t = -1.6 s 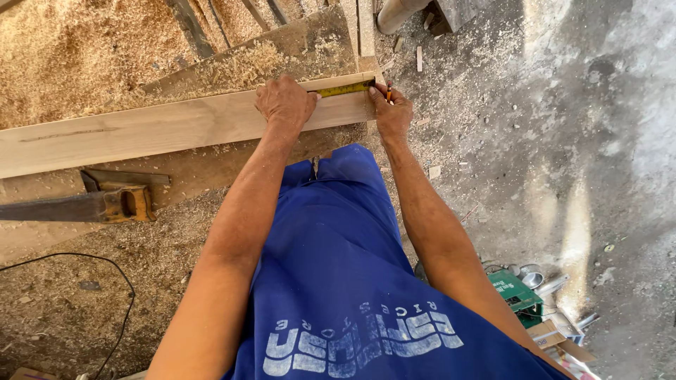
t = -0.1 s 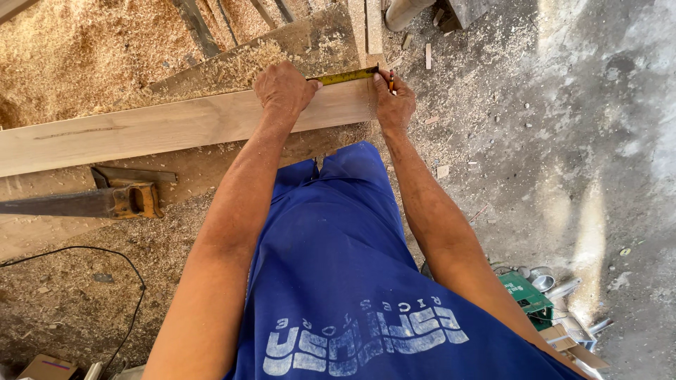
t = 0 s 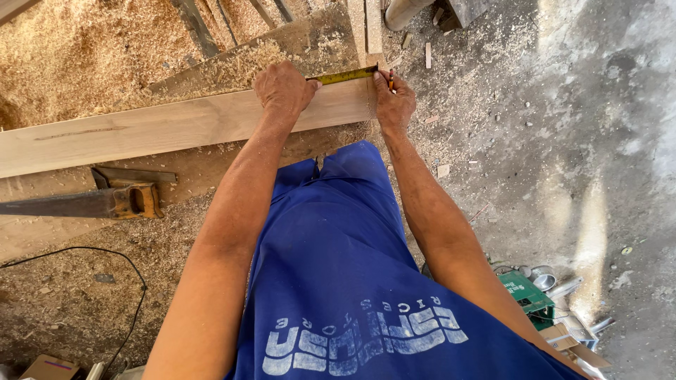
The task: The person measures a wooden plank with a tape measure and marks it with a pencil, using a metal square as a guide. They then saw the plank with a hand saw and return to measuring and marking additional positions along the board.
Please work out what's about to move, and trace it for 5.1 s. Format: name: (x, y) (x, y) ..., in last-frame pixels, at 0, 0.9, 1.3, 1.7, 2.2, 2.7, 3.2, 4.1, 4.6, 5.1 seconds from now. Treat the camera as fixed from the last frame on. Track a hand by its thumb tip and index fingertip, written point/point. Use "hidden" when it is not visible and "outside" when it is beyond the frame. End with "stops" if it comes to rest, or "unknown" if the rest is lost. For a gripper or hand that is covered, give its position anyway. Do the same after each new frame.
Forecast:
teal and black tape measure with yellow blade: (308, 81) (303, 95) (297, 93) (296, 93) (299, 93) (299, 94) (301, 94) (299, 95) (300, 94) (293, 99)
yellow pencil: (391, 81) (393, 99) (393, 98) (391, 97) (393, 96) (392, 97) (393, 95) (393, 95) (393, 95) (324, 120)
left hand: (323, 84)/(292, 87) (320, 99)/(290, 91) (314, 100)/(284, 95) (313, 98)/(283, 95) (313, 99)/(287, 96) (315, 98)/(285, 94) (316, 97)/(290, 90) (320, 96)/(288, 103) (323, 96)/(290, 104) (315, 94)/(293, 92)
right hand: (375, 69)/(377, 66) (379, 87)/(382, 84) (379, 85)/(380, 81) (375, 85)/(379, 82) (377, 83)/(379, 82) (377, 83)/(380, 83) (376, 81)/(380, 76) (379, 80)/(381, 75) (377, 79)/(381, 76) (327, 121)/(329, 78)

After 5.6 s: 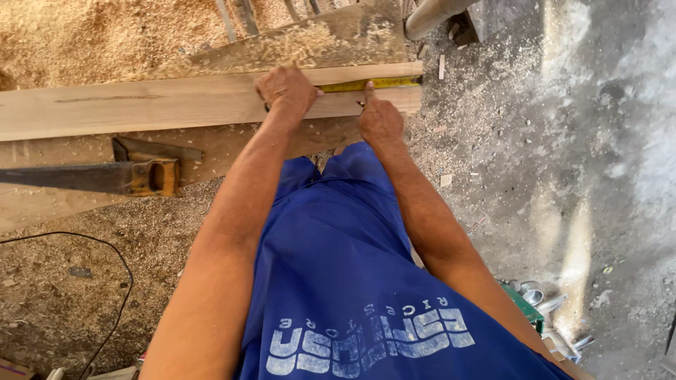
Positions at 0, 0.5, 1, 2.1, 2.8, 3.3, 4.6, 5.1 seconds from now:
teal and black tape measure with yellow blade: (296, 92) (183, 97) (150, 96) (159, 99) (43, 107) (44, 106) (46, 112) (43, 113)
yellow pencil: (361, 104) (395, 93) (407, 92) (216, 107) (246, 109) (246, 108) (102, 128) (98, 126)
left hand: (327, 92)/(288, 88) (217, 99)/(181, 96) (191, 98)/(153, 94) (167, 77)/(168, 77) (88, 108)/(50, 99) (87, 107)/(49, 104) (61, 88)/(59, 94) (56, 86)/(56, 93)
right hand: (368, 99)/(369, 73) (393, 83)/(395, 92) (403, 82)/(411, 90) (216, 101)/(223, 100) (246, 95)/(257, 100) (245, 93)/(257, 100) (92, 121)/(98, 118) (94, 122)/(95, 117)

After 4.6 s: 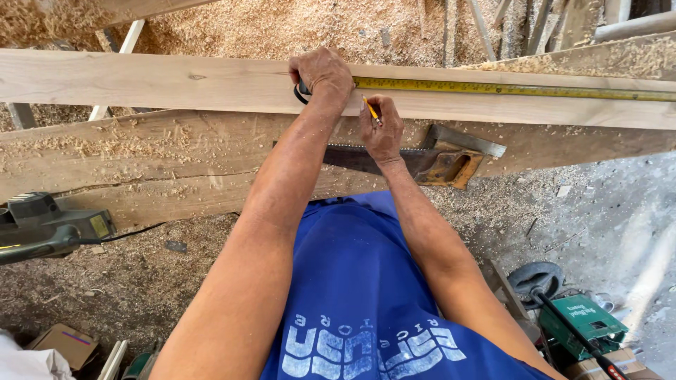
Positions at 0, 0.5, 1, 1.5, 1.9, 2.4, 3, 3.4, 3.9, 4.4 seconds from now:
yellow pencil: (372, 111) (364, 108) (365, 106) (378, 106) (382, 105) (385, 102) (386, 106) (383, 106) (377, 108) (383, 108)
right hand: (363, 102)/(371, 100) (360, 103)/(366, 98) (359, 100)/(366, 95) (372, 97)/(378, 96) (375, 94)/(382, 94) (379, 92)/(387, 91) (382, 98)/(387, 94) (380, 100)/(384, 95) (370, 98)/(375, 94) (376, 97)/(382, 94)

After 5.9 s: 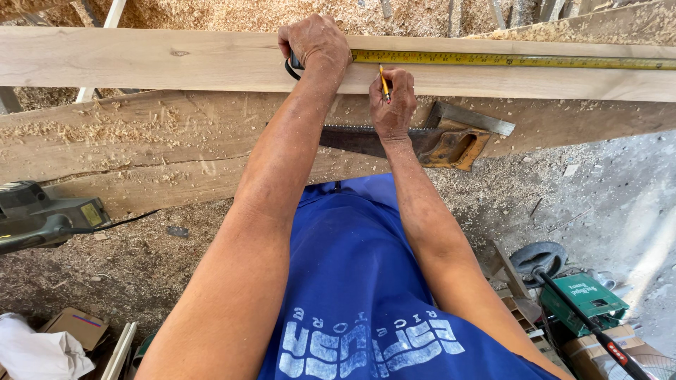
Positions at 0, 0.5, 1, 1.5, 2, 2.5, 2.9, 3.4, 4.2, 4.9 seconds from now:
teal and black tape measure with yellow blade: (296, 61) (297, 60) (334, 72) (357, 96) (327, 114) (319, 124) (326, 131) stops
yellow pencil: (384, 83) (389, 90) (430, 93) hidden hidden hidden hidden (402, 99) (383, 96) (382, 96)
metal try square: (468, 118) (468, 118) (468, 118) (468, 118) (460, 119) (464, 90) (394, 104) (371, 66) stops
left hand: (328, 40)/(314, 45) (327, 40)/(314, 37) (374, 71)/(332, 58) (390, 91)/(356, 72) (362, 101)/(328, 91) (364, 100)/(342, 69) (384, 59)/(386, 32) (366, 31)/(376, 3) (374, 44)/(368, 12) (372, 46)/(368, 15)
right hand: (378, 70)/(384, 70) (383, 81)/(390, 81) (430, 86)/(433, 83) (455, 109)/(471, 94) (442, 104)/(450, 88) (458, 71)/(468, 65) (381, 75)/(385, 72) (425, 77)/(400, 94) (378, 89)/(384, 77) (377, 90)/(381, 78)

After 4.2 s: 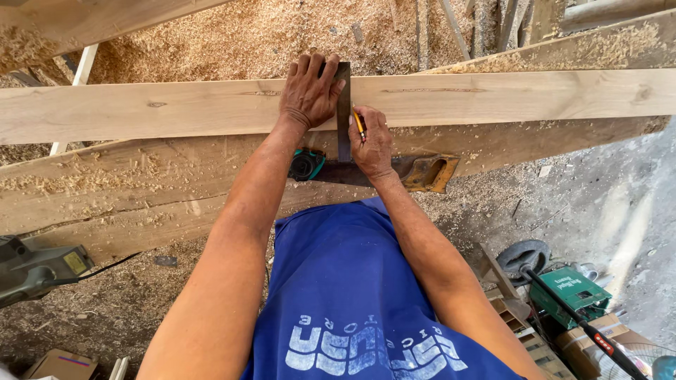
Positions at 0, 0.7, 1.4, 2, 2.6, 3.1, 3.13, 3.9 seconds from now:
yellow pencil: (359, 125) (358, 125) (358, 113) (361, 114) (370, 140) (378, 106) (377, 106) (369, 108)
metal try square: (343, 103) (344, 103) (343, 103) (342, 104) (341, 108) (308, 96) (308, 96) (310, 105)
left hand: (346, 77)/(338, 49) (345, 79)/(338, 51) (348, 77)/(340, 50) (348, 77)/(341, 48) (343, 66)/(334, 51) (306, 71)/(246, 56) (307, 72)/(246, 58) (311, 73)/(244, 66)
right hand: (354, 119)/(358, 108) (353, 119)/(356, 108) (352, 106)/(355, 95) (355, 108)/(357, 96) (364, 134)/(367, 128) (369, 99)/(375, 94) (367, 99)/(373, 94) (364, 102)/(367, 97)

